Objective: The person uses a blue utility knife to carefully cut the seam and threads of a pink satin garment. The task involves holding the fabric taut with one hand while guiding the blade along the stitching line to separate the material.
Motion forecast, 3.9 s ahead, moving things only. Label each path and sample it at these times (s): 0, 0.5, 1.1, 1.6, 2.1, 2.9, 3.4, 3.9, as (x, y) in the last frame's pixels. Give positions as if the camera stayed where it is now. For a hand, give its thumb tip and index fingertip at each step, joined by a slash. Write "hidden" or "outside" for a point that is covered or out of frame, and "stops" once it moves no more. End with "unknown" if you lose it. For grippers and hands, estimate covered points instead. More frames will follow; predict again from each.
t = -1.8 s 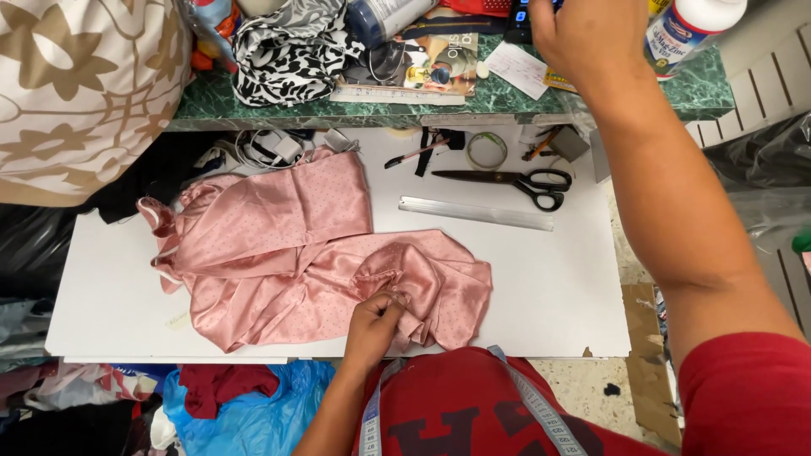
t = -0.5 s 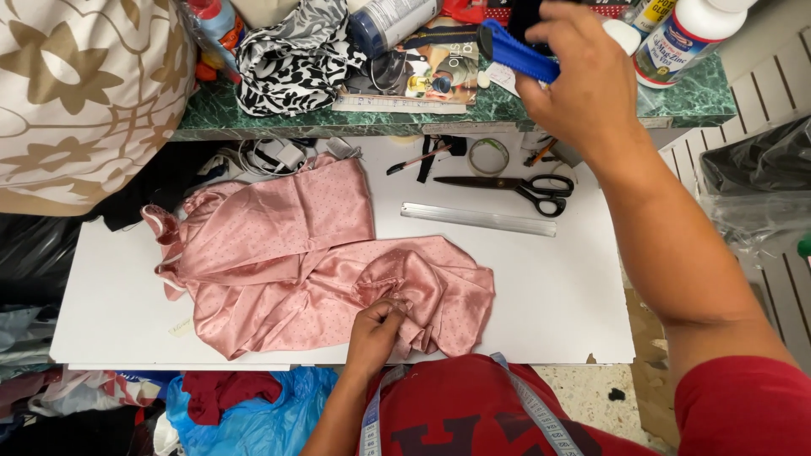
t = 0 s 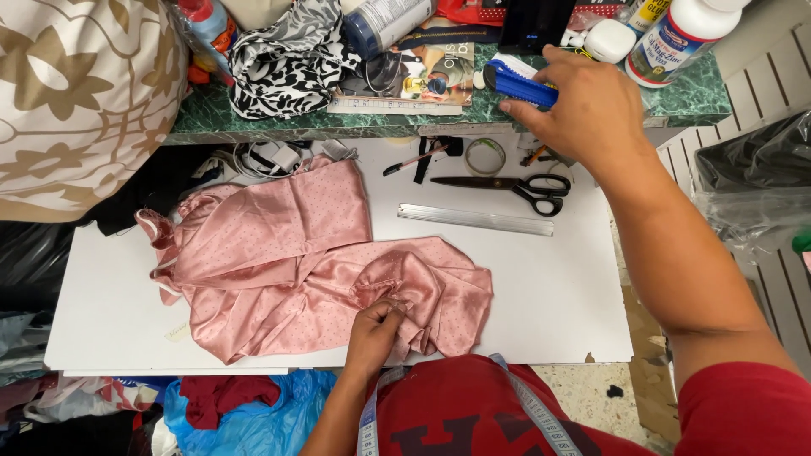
blue utility knife: (522, 85) (516, 81) (501, 55) (513, 210) (590, 295) (561, 387) (562, 391) (549, 398)
pink satin garment: (312, 269) (312, 267) (311, 268) (309, 265) (299, 270) (286, 281) (287, 279) (291, 271)
left hand: (407, 305)/(391, 330) (401, 306)/(387, 331) (398, 308)/(393, 330) (399, 295)/(398, 316) (427, 296)/(422, 317) (433, 319)/(439, 335) (441, 328)/(448, 341) (439, 327)/(444, 341)
right hand: (511, 106)/(536, 82) (502, 102)/(534, 66) (487, 81)/(519, 36) (493, 215)/(475, 232) (518, 300)/(531, 292) (489, 335)/(516, 335) (493, 331)/(515, 336) (475, 338)/(493, 343)

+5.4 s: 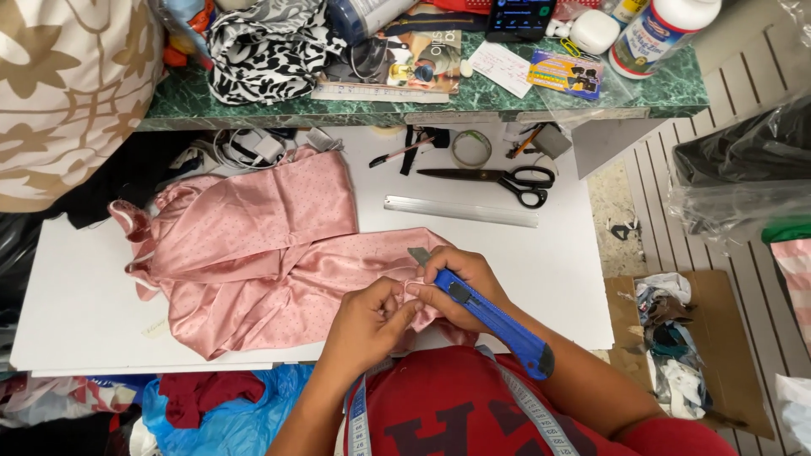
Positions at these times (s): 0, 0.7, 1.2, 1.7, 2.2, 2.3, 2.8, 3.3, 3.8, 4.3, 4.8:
blue utility knife: (488, 317) (480, 331) (482, 326) (480, 321) (489, 304) (502, 302) (502, 298) (557, 379) (576, 383) (578, 389) (597, 392)
pink satin garment: (294, 257) (292, 257) (292, 257) (292, 258) (290, 260) (291, 260) (291, 259) (273, 260) stops
left hand: (415, 305)/(401, 312) (423, 324)/(393, 322) (422, 326)/(409, 327) (417, 316)/(405, 339) (395, 300)/(391, 320) (402, 307)/(393, 326) (425, 303)/(427, 313) (442, 294)/(452, 299) (435, 324)/(443, 332) (437, 324)/(447, 336) (439, 335)/(435, 345)
right hand: (413, 289)/(428, 285) (418, 299)/(423, 299) (420, 301)/(422, 295) (416, 301)/(419, 297) (417, 301)/(434, 293) (427, 298)/(439, 291) (421, 282)/(436, 267) (495, 321)/(506, 315) (504, 339)/(519, 328) (494, 335)/(511, 338) (525, 343)/(545, 338)

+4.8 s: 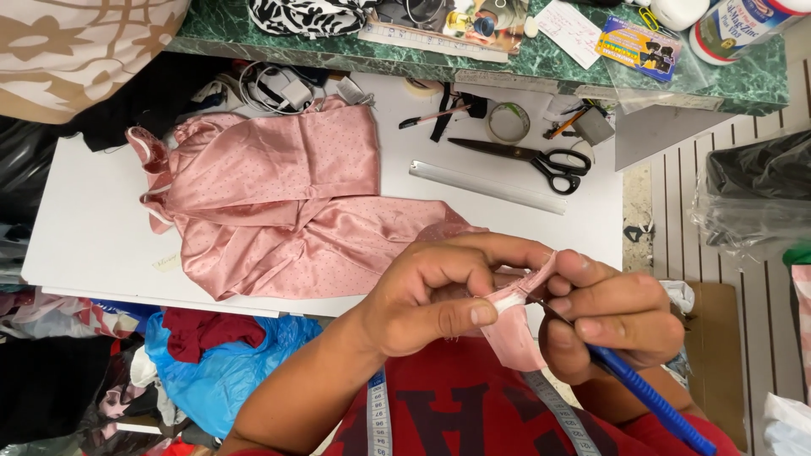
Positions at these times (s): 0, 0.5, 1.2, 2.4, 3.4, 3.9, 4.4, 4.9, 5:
blue utility knife: (640, 390) (612, 389) (624, 404) (565, 294) (522, 309) (527, 276) (563, 283) (562, 296) (599, 318)
pink satin garment: (310, 209) (312, 208) (315, 209) (328, 206) (326, 209) (326, 207) stops
left hand: (489, 309)/(478, 318) (491, 312)/(484, 323) (489, 333)/(470, 339) (460, 276)/(447, 278) (440, 273)/(425, 292) (439, 263)/(425, 282) (449, 278)/(434, 293) (469, 273)/(464, 283) (465, 266)/(462, 278)
right hand: (565, 330)/(590, 328) (550, 335)/(568, 334) (568, 343)/(589, 349) (475, 252)/(503, 231) (464, 253)/(477, 253) (449, 263)/(462, 254) (464, 253)/(494, 244) (476, 242)/(495, 231) (511, 264)/(511, 250)

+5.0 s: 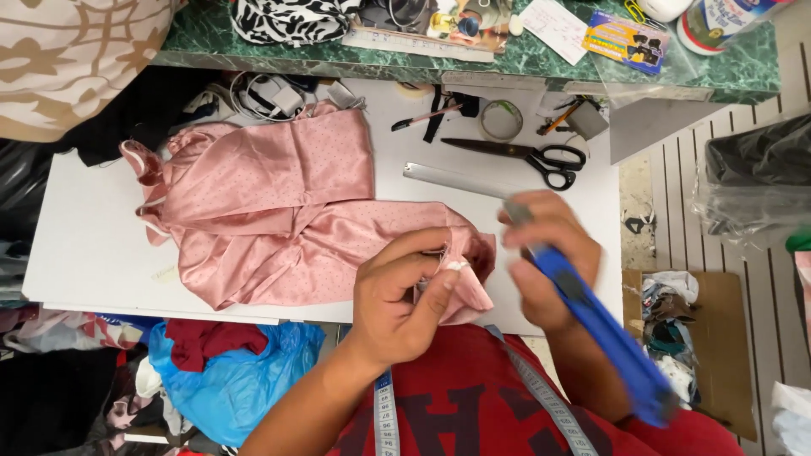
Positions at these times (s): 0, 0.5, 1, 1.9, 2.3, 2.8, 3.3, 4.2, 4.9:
blue utility knife: (592, 319) (585, 380) (592, 393) (586, 346) (559, 278) (531, 296) (589, 256) (552, 244) (569, 227)
left hand: (455, 272)/(453, 284) (472, 293)/(490, 307) (487, 303)/(498, 331) (472, 274)/(475, 269) (411, 230)/(417, 209) (366, 262)/(360, 247) (392, 278)/(384, 284) (457, 270)/(441, 283) (293, 272)/(299, 271)
right hand: (502, 268)/(502, 253) (518, 325)/(548, 317) (505, 317)/(529, 318) (524, 305)/(524, 281) (498, 213)/(526, 214) (480, 240)/(504, 238) (508, 217)/(537, 211) (497, 200)/(512, 205) (517, 185)/(534, 191)

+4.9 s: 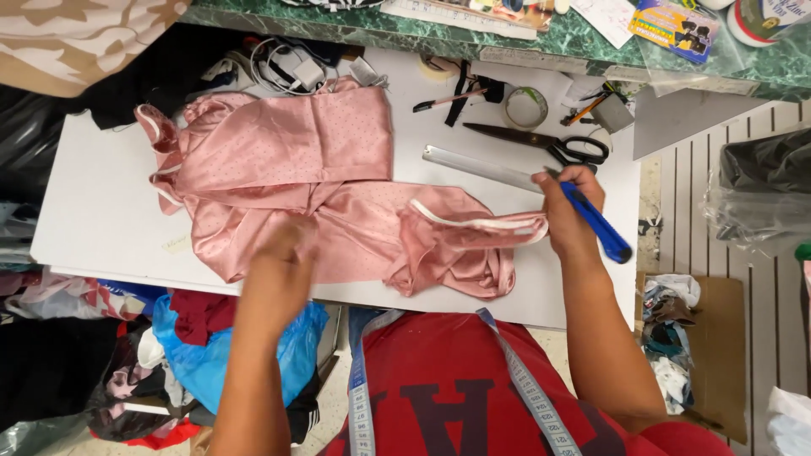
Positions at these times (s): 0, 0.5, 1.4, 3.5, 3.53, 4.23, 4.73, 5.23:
blue utility knife: (592, 218) (582, 238) (485, 259) hidden hidden (548, 261) (686, 230) (602, 226)
left hand: (313, 245)/(318, 246) (313, 261)/(295, 291) (391, 255)/(382, 263) (405, 286)/(403, 257) (409, 283)/(407, 255) (437, 258)/(441, 235) (397, 243)/(404, 234) (481, 236)/(487, 195)
right hand: (541, 172)/(559, 179) (522, 201)/(541, 205) (443, 257)/(438, 256) unknown

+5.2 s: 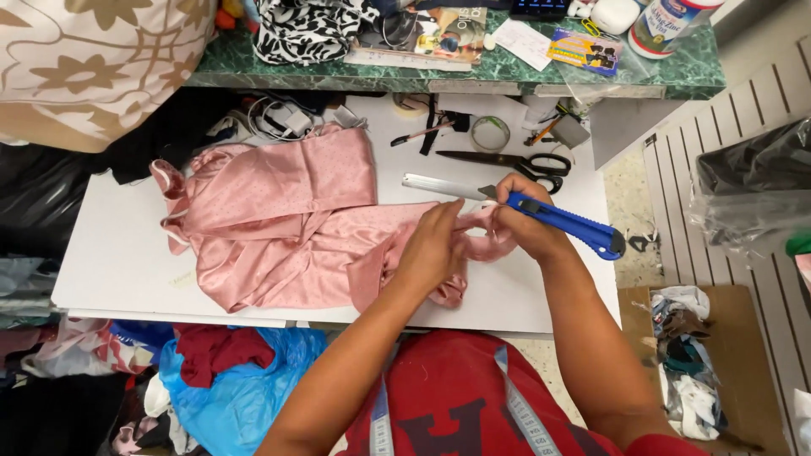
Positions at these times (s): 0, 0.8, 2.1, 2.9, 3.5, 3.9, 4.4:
blue utility knife: (560, 220) (506, 273) (538, 277) (562, 317) (564, 325) (461, 332) (749, 324)
pink satin garment: (317, 222) (312, 217) (308, 227) (314, 226) (318, 228) (311, 225) (248, 230)
clump of loose pink threads: (559, 267) (559, 267) hidden hidden hidden hidden (743, 264)
left hand: (459, 245)/(459, 207) (435, 233)/(449, 231) (293, 251)/(306, 271) (358, 262)/(369, 236) (394, 259)/(391, 253) (413, 243)/(423, 265) (371, 274)/(376, 260)
right hand: (497, 215)/(499, 208) (474, 228)/(488, 235) (489, 228)/(502, 235) (509, 259)/(522, 269) (517, 268)/(527, 276) (441, 291)/(463, 271) (761, 310)/(773, 333)

